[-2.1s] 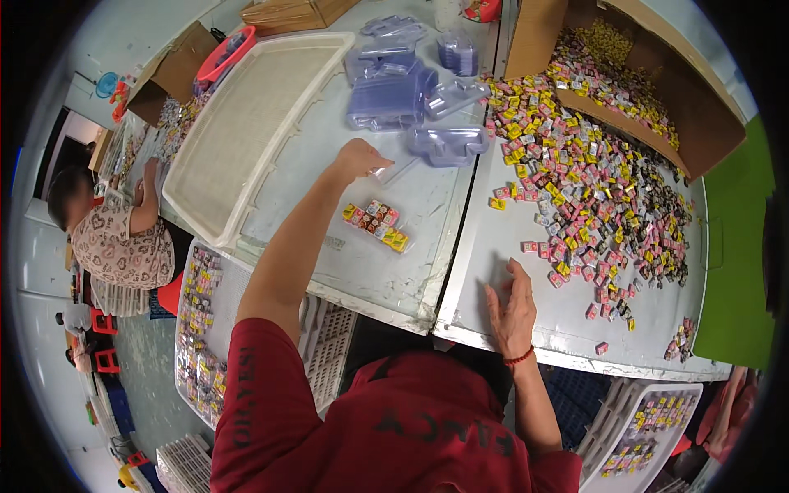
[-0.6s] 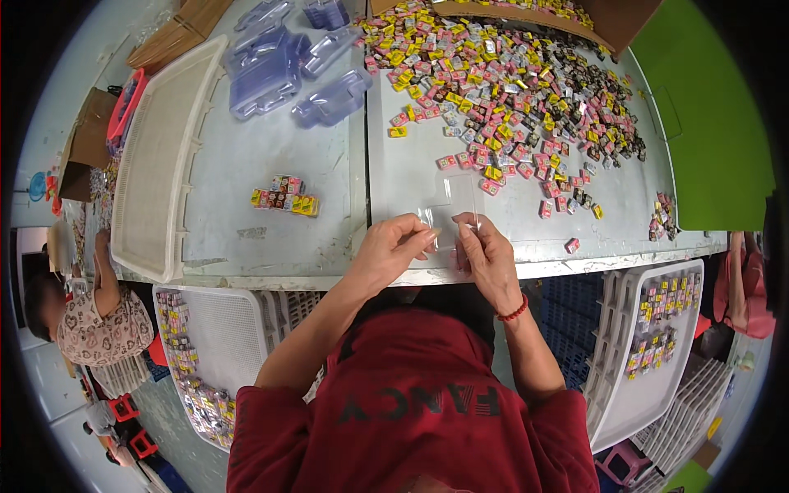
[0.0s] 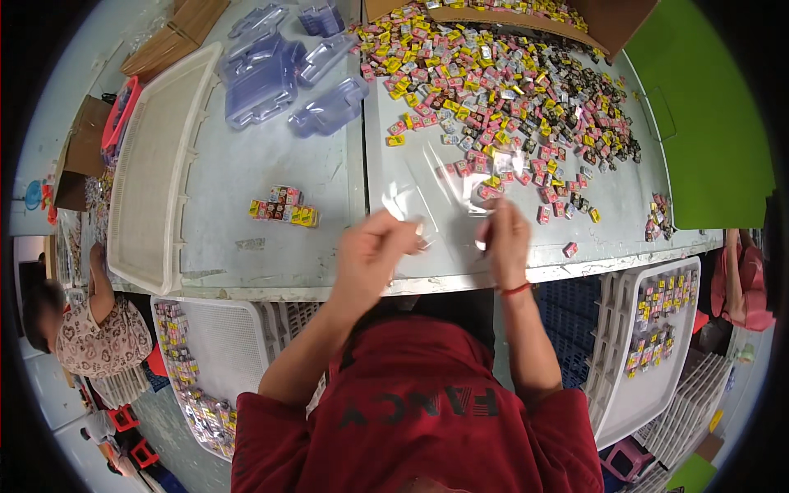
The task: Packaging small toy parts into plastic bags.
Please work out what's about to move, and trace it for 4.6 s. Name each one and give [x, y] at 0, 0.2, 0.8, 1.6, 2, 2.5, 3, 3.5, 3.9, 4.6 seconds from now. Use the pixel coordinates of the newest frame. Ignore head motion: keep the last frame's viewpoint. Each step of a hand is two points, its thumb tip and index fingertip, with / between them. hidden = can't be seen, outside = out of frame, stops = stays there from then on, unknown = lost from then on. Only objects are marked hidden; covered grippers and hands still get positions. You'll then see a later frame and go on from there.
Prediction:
clear plastic blister tray: [475, 191] [474, 239] [469, 226] [469, 226] [469, 226] [469, 226] [469, 226] [482, 223] [491, 222] hidden
clear plastic blister tray: [409, 212] [268, 145] hidden hidden [263, 161] stops
small yellow toy box: hidden hidden hidden [432, 200] [434, 215] [439, 230] [438, 232] hidden hidden [412, 217]
pair of pink toy boxes: hidden hidden hidden [490, 193] [490, 189] [462, 223] [459, 232] hidden hidden [433, 217]
left hand: [403, 226]/[406, 240] [265, 145]/[284, 159] [364, 136]/[368, 135] [432, 206]/[435, 189] [438, 228]/[435, 211] [439, 243]/[437, 220] [437, 245]/[436, 222] [444, 260]/[458, 224] [427, 266]/[446, 216] [555, 195]/[552, 185]
right hand: [495, 202]/[476, 213] [508, 211]/[503, 216] [500, 196]/[502, 183] [489, 200]/[495, 183] [489, 197]/[499, 182] [457, 228]/[471, 215] [453, 235]/[466, 232] [463, 241]/[469, 225] [454, 246]/[459, 223] [565, 200]/[571, 201]

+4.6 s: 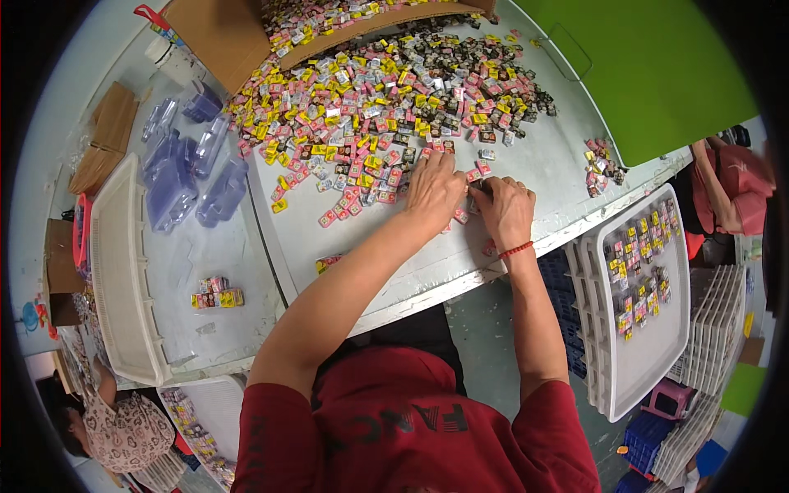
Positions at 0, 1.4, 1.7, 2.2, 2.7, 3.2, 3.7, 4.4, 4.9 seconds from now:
small dark brown toy box: hidden hidden [365, 238] [370, 247] [363, 270] [361, 269] hidden hidden hidden
small black toy box: hidden [458, 215] [374, 254] [364, 255] [355, 255] stops
small black toy box: hidden [480, 193] [480, 193] [480, 193] [480, 193] [434, 207] [386, 222] [369, 238] [359, 248]
small yellow toy box: [502, 198] [502, 198] [502, 198] [502, 198] [502, 198] [466, 215] [427, 234] [376, 247] [376, 249]
left hand: [462, 190]/[456, 180] [425, 159]/[426, 155] [361, 242]/[356, 234] [363, 260]/[356, 249] [354, 263]/[350, 256] [485, 200]/[484, 194] [392, 230]/[379, 221] [369, 263]/[367, 253] [360, 277]/[359, 264]
right hand: [477, 190]/[486, 188] [469, 220]/[468, 199] [398, 255]/[397, 236] [376, 259]/[375, 254] [457, 221]/[459, 200] [508, 202]/[505, 186] [443, 237]/[439, 219] [391, 254]/[388, 237] [391, 254]/[388, 238]

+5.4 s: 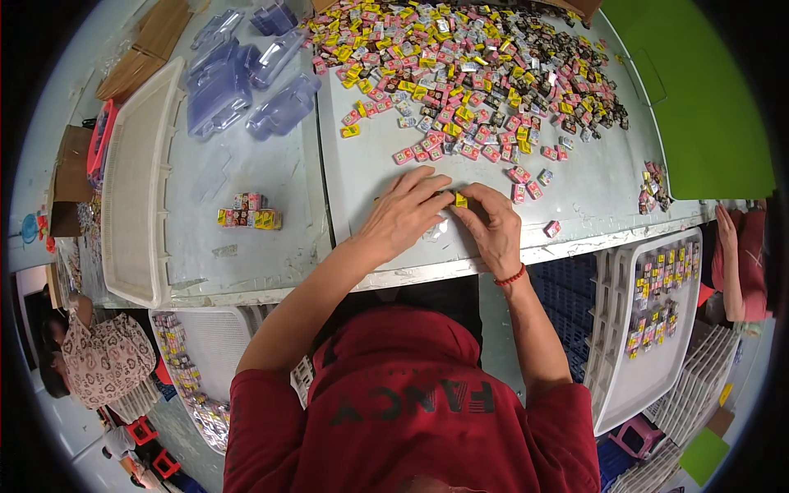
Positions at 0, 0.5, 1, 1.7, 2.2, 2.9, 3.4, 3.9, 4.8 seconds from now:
clear plastic blister tray: [435, 219] [435, 219] [435, 219] [435, 219] [435, 219] [435, 219] [436, 208] [433, 207] [419, 208]
left hand: [436, 219]/[443, 201] [433, 217]/[440, 198] [433, 216]/[442, 198] [430, 217]/[428, 196] [429, 216]/[429, 204] [440, 241]/[446, 190] [426, 205]/[426, 194] [424, 207]/[422, 198] [386, 165]/[383, 151]
right hand: [456, 212]/[462, 195] [459, 213]/[465, 195] [462, 213]/[467, 197] [455, 210]/[457, 196] [453, 210]/[458, 200] [443, 229]/[453, 200] [450, 226]/[455, 197] [450, 228]/[453, 200] [460, 206]/[462, 191]

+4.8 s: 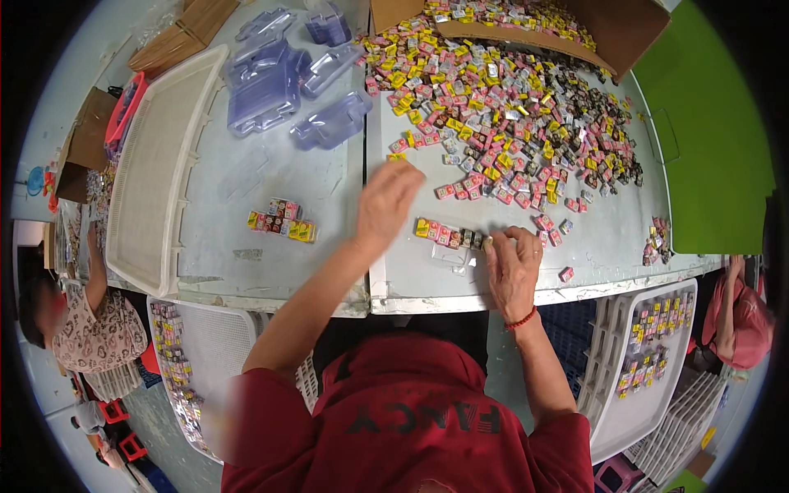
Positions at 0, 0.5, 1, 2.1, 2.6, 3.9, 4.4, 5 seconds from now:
small yellow toy box: [396, 157] [401, 169] [405, 180] [445, 253] [441, 246] [440, 252] hidden hidden
small pink toy box: hidden hidden [434, 174] [455, 253] hidden [449, 254] stops
small dark toy box: hidden hidden hidden hidden hidden [563, 172] [459, 247] [460, 250]
left hand: [425, 198]/[425, 184] [401, 182]/[399, 168] [407, 190]/[407, 170] [440, 262]/[440, 254] [433, 269]/[441, 256] [452, 271]/[457, 219] [454, 272]/[457, 224] unknown
right hand: [488, 246]/[492, 232] [421, 150]/[423, 137] [434, 174]/[433, 160] [455, 266]/[459, 255] [449, 279]/[452, 253] [553, 179]/[558, 170] [463, 254]/[466, 243] [465, 258]/[465, 250]

